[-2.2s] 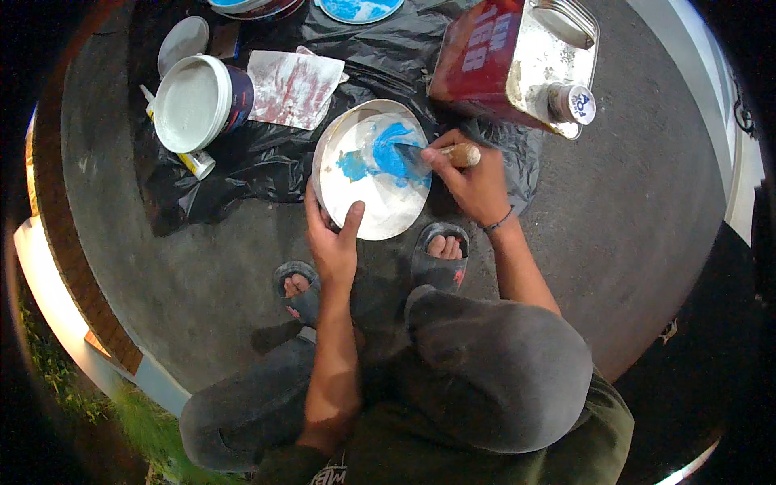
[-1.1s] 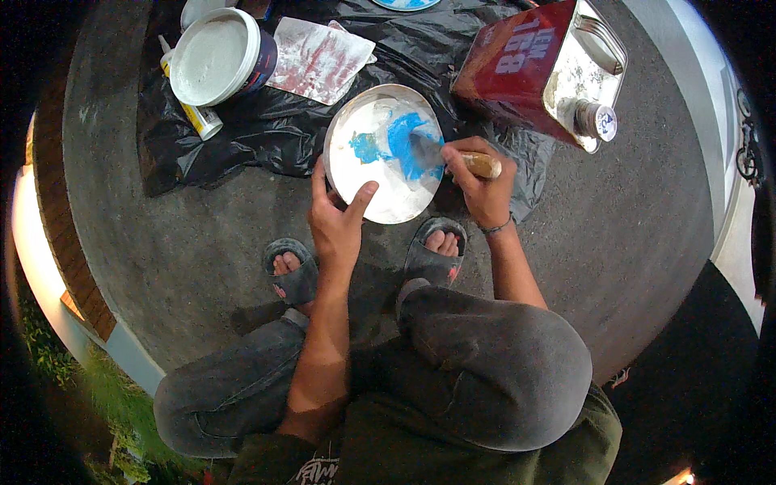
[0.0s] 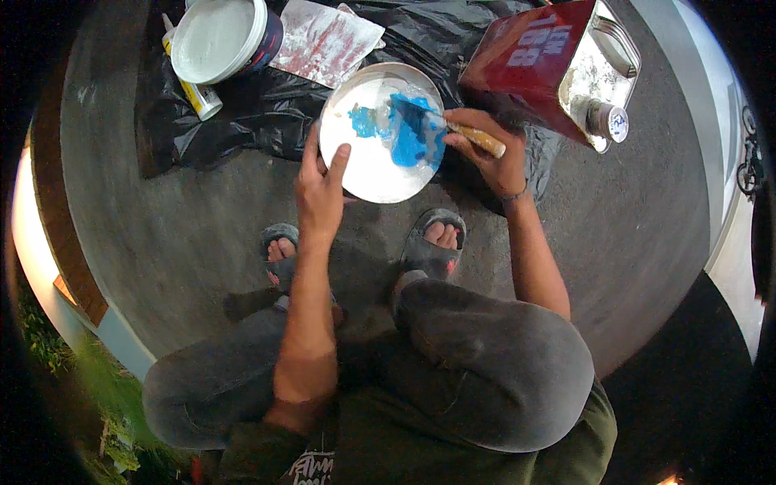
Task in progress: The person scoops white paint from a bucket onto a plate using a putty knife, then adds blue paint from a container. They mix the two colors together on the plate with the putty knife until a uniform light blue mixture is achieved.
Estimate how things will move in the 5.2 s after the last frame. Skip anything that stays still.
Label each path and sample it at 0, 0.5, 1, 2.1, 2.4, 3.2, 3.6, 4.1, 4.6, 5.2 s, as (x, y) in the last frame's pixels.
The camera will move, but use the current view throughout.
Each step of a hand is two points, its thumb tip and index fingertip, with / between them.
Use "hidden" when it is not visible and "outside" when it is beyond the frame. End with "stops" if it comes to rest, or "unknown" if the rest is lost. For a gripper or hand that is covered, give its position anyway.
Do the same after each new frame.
round metal plate: (383, 133) (366, 162) (368, 156) (377, 131) (374, 131) (376, 132) (381, 133) (384, 133) stops
putty knife with wooden handle: (450, 126) (461, 136) (473, 150) (466, 155) (439, 149) (428, 145) (433, 136) (439, 141) (441, 148) (448, 121)
left hand: (344, 144)/(320, 123) (291, 138)/(305, 133) (284, 137)/(303, 135) (306, 150)/(310, 134) (327, 156)/(309, 138) (340, 158)/(312, 144) (348, 157)/(317, 141) (350, 159)/(318, 137) (350, 160)/(318, 137) (347, 154)/(321, 133)
right hand: (446, 139)/(453, 119) (461, 150)/(462, 129) (483, 152)/(478, 147) (456, 157)/(460, 148) (438, 146)/(443, 139) (424, 147)/(430, 136) (420, 153)/(425, 140) (430, 154)/(434, 141) (426, 155)/(427, 145) (449, 138)/(450, 120)

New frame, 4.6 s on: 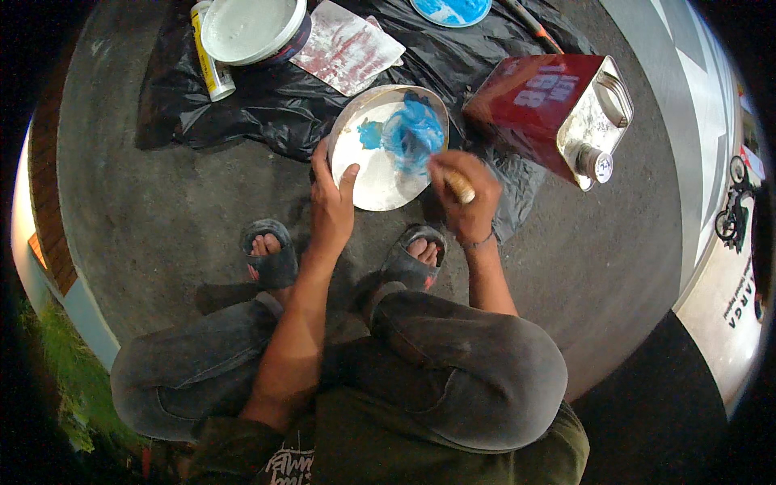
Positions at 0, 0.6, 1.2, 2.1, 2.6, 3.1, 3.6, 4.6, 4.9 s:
putty knife with wooden handle: (441, 169) (451, 144) (448, 182) (443, 190) (441, 177) (450, 167) (443, 171) (452, 179) (459, 183)
right hand: (426, 173)/(429, 163) (449, 160)/(453, 143) (439, 185)/(445, 170) (437, 192)/(441, 185) (431, 177)/(436, 171) (437, 165)/(442, 162) (431, 165)/(437, 163) (451, 177)/(457, 170) (457, 180)/(460, 175)

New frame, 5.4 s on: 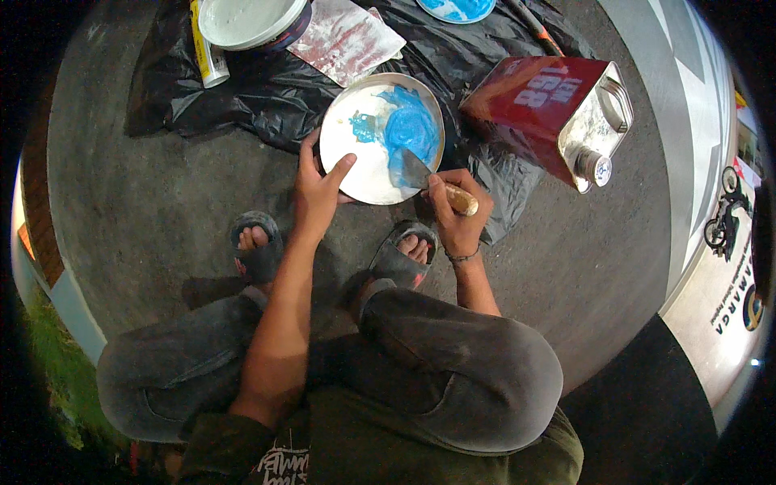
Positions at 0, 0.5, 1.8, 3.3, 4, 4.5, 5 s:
round metal plate: (382, 138) (384, 139) (385, 138) (379, 139) (377, 136) (375, 138) (366, 141)
putty knife with wooden handle: (438, 186) (433, 202) (441, 161) (452, 159) (438, 126) (458, 134) (444, 177)
left hand: (354, 155)/(325, 132) (356, 154)/(327, 132) (359, 157)/(325, 131) (350, 157)/(317, 130) (343, 148)/(318, 123) (334, 145)/(315, 122) (321, 145)/(307, 128)
right hand: (440, 175)/(443, 176) (435, 192)/(440, 193) (432, 163)/(439, 163) (437, 157)/(442, 158) (433, 139)/(440, 117) (457, 145)/(460, 132) (441, 179)/(446, 171)

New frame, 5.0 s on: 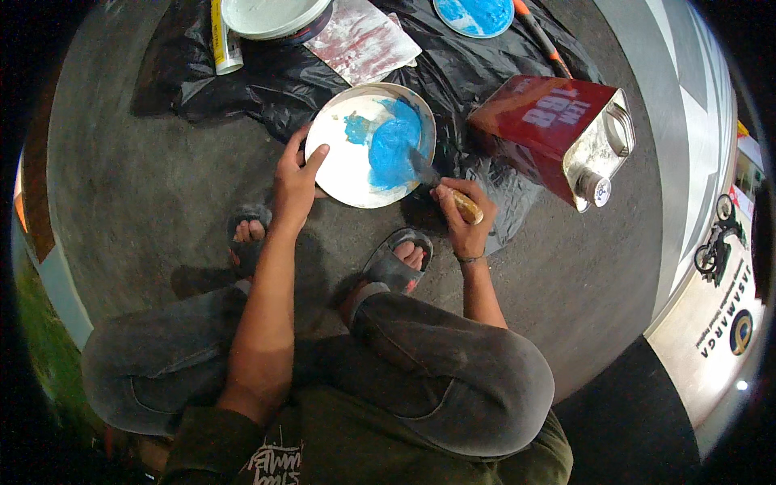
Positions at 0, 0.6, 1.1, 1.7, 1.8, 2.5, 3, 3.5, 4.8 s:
round metal plate: (371, 145) (376, 150) (386, 147) (390, 143) (387, 145) (387, 145) (379, 146) (378, 151) (384, 143)
putty knife with wooden handle: (445, 188) (434, 202) (430, 155) (421, 160) (422, 181) (428, 187) (436, 180) (435, 174) (432, 155)
left hand: (327, 145)/(314, 126) (335, 151)/(320, 130) (349, 148)/(333, 117) (350, 145)/(334, 113) (350, 146)/(334, 113) (347, 147)/(332, 113) (339, 148)/(323, 117) (336, 146)/(326, 124) (344, 148)/(328, 126)
right hand: (443, 190)/(447, 182) (432, 202)/(439, 195) (432, 169)/(429, 152) (419, 175)/(419, 155) (422, 191)/(421, 173) (424, 197)/(422, 179) (429, 189)/(431, 172) (435, 184)/(438, 169) (432, 170)/(432, 153)

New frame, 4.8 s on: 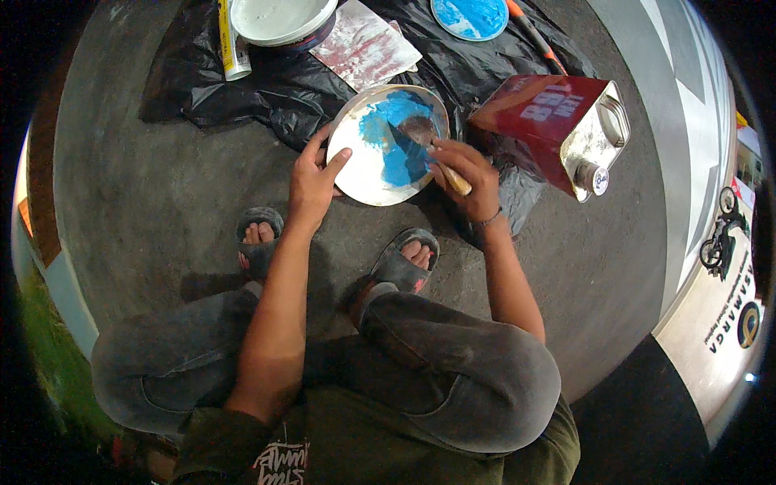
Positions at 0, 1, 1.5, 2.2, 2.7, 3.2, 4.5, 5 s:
putty knife with wooden handle: (434, 155) (458, 187) (436, 193) (429, 191) (433, 190) (446, 187) (453, 183) (459, 192)
right hand: (435, 169)/(434, 153) (454, 187)/(459, 180) (437, 193)/(443, 185) (430, 191)/(436, 182) (431, 191)/(435, 183) (433, 193)/(439, 182) (454, 187)/(458, 178) (459, 192)/(460, 187)

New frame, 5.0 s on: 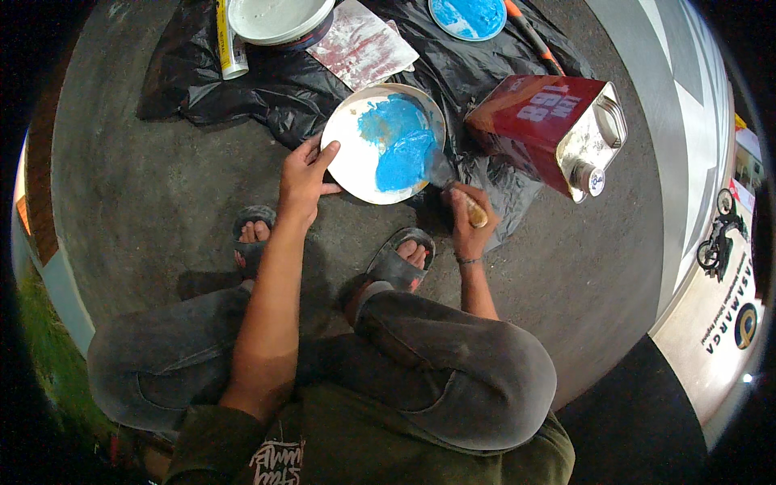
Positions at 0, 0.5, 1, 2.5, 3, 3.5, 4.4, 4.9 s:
putty knife with wooden handle: (457, 193) (438, 194) (440, 186) (440, 187) (444, 185) (466, 174) (438, 172) (423, 156)
right hand: (458, 192)/(459, 188) (434, 200)/(441, 187) (443, 189)/(449, 178) (439, 183)/(441, 181) (435, 188)/(438, 183) (452, 175)/(456, 175) (446, 186)/(435, 170) (435, 171)/(419, 157)

